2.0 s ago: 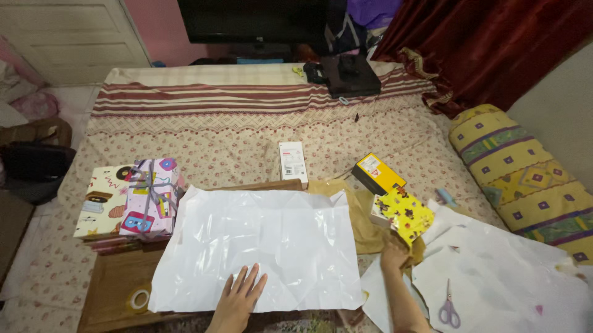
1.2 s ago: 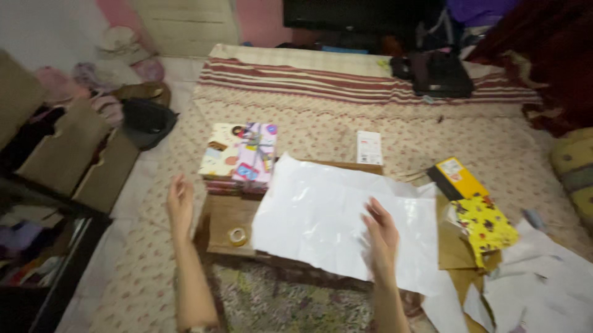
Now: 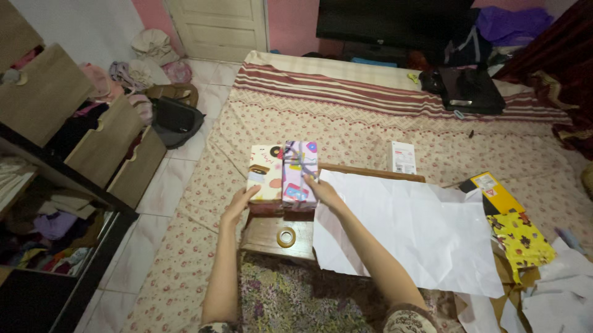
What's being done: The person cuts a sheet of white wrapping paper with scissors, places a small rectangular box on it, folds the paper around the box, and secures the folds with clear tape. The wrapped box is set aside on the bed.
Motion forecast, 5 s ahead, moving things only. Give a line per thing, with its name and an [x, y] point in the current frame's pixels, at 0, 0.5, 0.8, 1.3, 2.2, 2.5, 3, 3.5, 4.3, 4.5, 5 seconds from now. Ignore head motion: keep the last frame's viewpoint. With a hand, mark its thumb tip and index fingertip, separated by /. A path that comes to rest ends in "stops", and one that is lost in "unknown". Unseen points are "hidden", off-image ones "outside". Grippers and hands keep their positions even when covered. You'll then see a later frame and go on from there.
glossy white wrapping paper sheet: [406, 231] [406, 231] [406, 231] [406, 231] [360, 234] [356, 231] [363, 229] [372, 221] stops
cream dessert-print gift box: [265, 174] [238, 191] [243, 181] [502, 217] [460, 183] [450, 183] [457, 186] [455, 177] stops
purple gift box with ribbon: [299, 173] [287, 178] [290, 181] [290, 181] [290, 181] [290, 181] [290, 181] [290, 181] [291, 183] [287, 173] [357, 113]
left hand: [258, 187]/[260, 187] [226, 203]/[231, 196] [232, 205]/[241, 196] [452, 254]/[448, 211] [364, 255]/[370, 235] [358, 246]/[369, 231] [372, 259]/[367, 226] [281, 188]/[267, 175] [285, 198]/[282, 185] [284, 193]/[275, 171] [351, 123]/[348, 107]
right hand: [306, 176]/[309, 191] [291, 186]/[297, 179] [306, 203]/[302, 184] [518, 246]/[492, 227] [464, 186]/[461, 184] [457, 184]/[456, 183] [470, 185]/[475, 185] [375, 184]/[371, 169] [291, 191]/[289, 193] [292, 186]/[299, 175] [456, 142]/[459, 138]

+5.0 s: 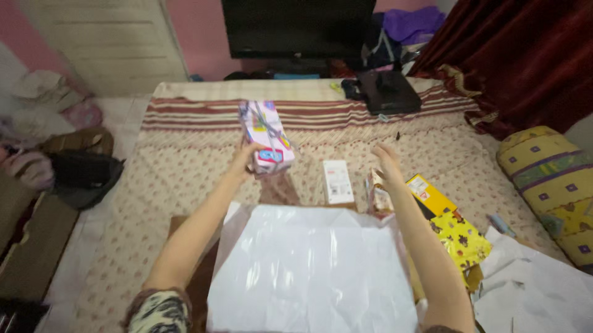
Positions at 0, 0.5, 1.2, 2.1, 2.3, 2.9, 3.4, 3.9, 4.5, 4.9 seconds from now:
glossy white wrapping paper sheet: [313, 273] [313, 273] [313, 273] [313, 273] [313, 273] [313, 273] [300, 233] [289, 234] [268, 232] [267, 239]
cream dessert-print gift box: [380, 193] [375, 190] [379, 186] [309, 154] [305, 159] [301, 167] stops
purple gift box with ribbon: [266, 136] [279, 171] [283, 163] [279, 163] [277, 164] [272, 166] stops
left hand: [262, 148]/[257, 129] [280, 172]/[272, 164] [362, 187]/[357, 187] [289, 178]/[272, 147] [291, 179]/[268, 152] [254, 179]/[246, 156] [243, 234]/[237, 208] [227, 244]/[220, 219] [166, 275]/[154, 248] [164, 279]/[157, 263]
right hand: [374, 149]/[377, 143] [383, 185]/[384, 190] [380, 189]/[376, 192] [308, 155]/[309, 160] [305, 159]/[303, 163] [310, 161]/[311, 147] [257, 233]/[256, 210] [345, 214]/[361, 200] [364, 217]/[361, 215] [362, 256]/[367, 253]

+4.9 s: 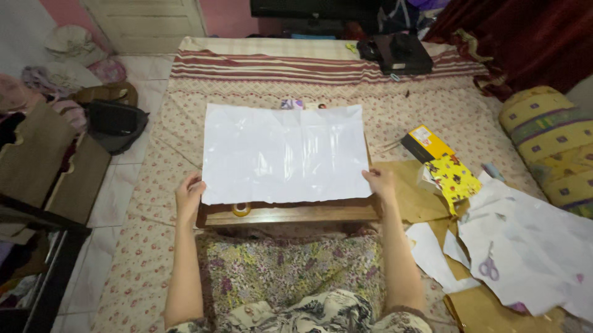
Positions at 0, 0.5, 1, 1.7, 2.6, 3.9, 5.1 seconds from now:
glossy white wrapping paper sheet: [285, 154] [275, 160] [283, 160] [283, 160] [270, 174] [279, 171] [263, 169]
roll of clear tape: [241, 208] [235, 213] [241, 216] [360, 196] stops
left hand: [204, 182]/[198, 170] [245, 208]/[235, 204] [241, 218]/[244, 203] [305, 184]/[299, 162] [281, 185]/[278, 166] [212, 146]/[202, 134] [315, 168]/[303, 149]
right hand: [362, 169]/[367, 168] [304, 177]/[308, 164] [297, 186]/[305, 167] [367, 190]/[367, 185] [304, 176]/[303, 164] [307, 133]/[317, 119] [275, 239]/[272, 228]

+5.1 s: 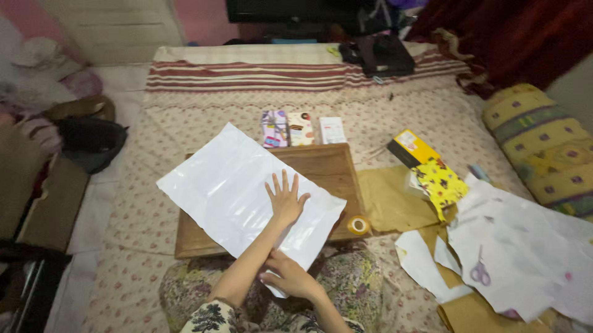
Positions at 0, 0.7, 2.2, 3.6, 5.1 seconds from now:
glossy white wrapping paper sheet: [252, 202] [263, 186] [268, 193] stops
purple-handled scissors: [480, 268] [480, 268] [334, 283] [329, 279] [328, 281]
left hand: [307, 195]/[294, 176] [332, 232]/[331, 207] [304, 255]/[318, 234] [306, 258]/[320, 247] [304, 258]/[321, 247]
right hand: [267, 277]/[263, 264] [471, 285]/[479, 278] [342, 304]/[332, 303] [338, 293]/[328, 296] [328, 294]/[325, 297]

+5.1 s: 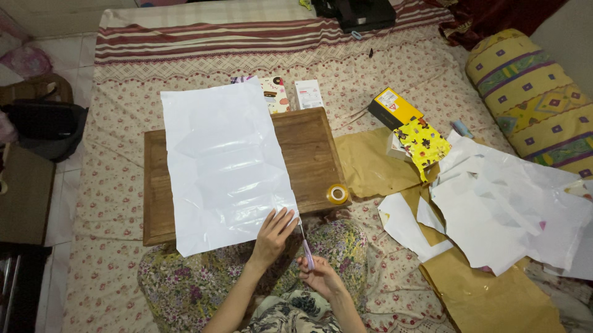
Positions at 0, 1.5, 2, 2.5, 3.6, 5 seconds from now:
left hand: [280, 229]/[296, 217] [279, 231]/[296, 221] [279, 235]/[296, 224] [281, 238]/[296, 226] stops
right hand: [307, 262]/[305, 264] [308, 260]/[304, 263] [304, 261]/[302, 263] [305, 259]/[302, 263] [304, 257]/[298, 259] [303, 249]/[299, 251]

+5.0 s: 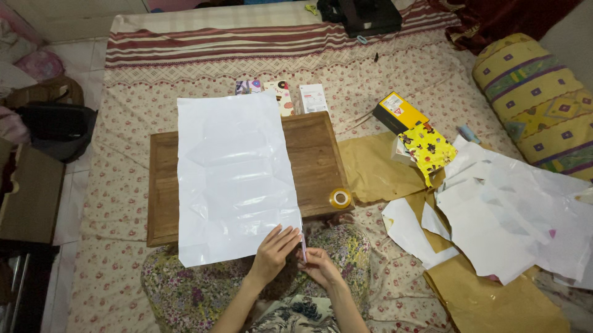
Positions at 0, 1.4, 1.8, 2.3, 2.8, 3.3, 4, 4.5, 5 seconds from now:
glossy white wrapping paper sheet: [236, 177] [235, 176] [236, 176] [236, 177] [237, 180] [237, 184] [232, 191] stops
left hand: [284, 243]/[300, 236] [283, 244]/[297, 236] [280, 247]/[297, 237] [279, 248]/[298, 240] [282, 252]/[297, 245] [279, 256]/[298, 250] [282, 259]/[296, 253] [281, 261]/[296, 255] [278, 262]/[296, 259]

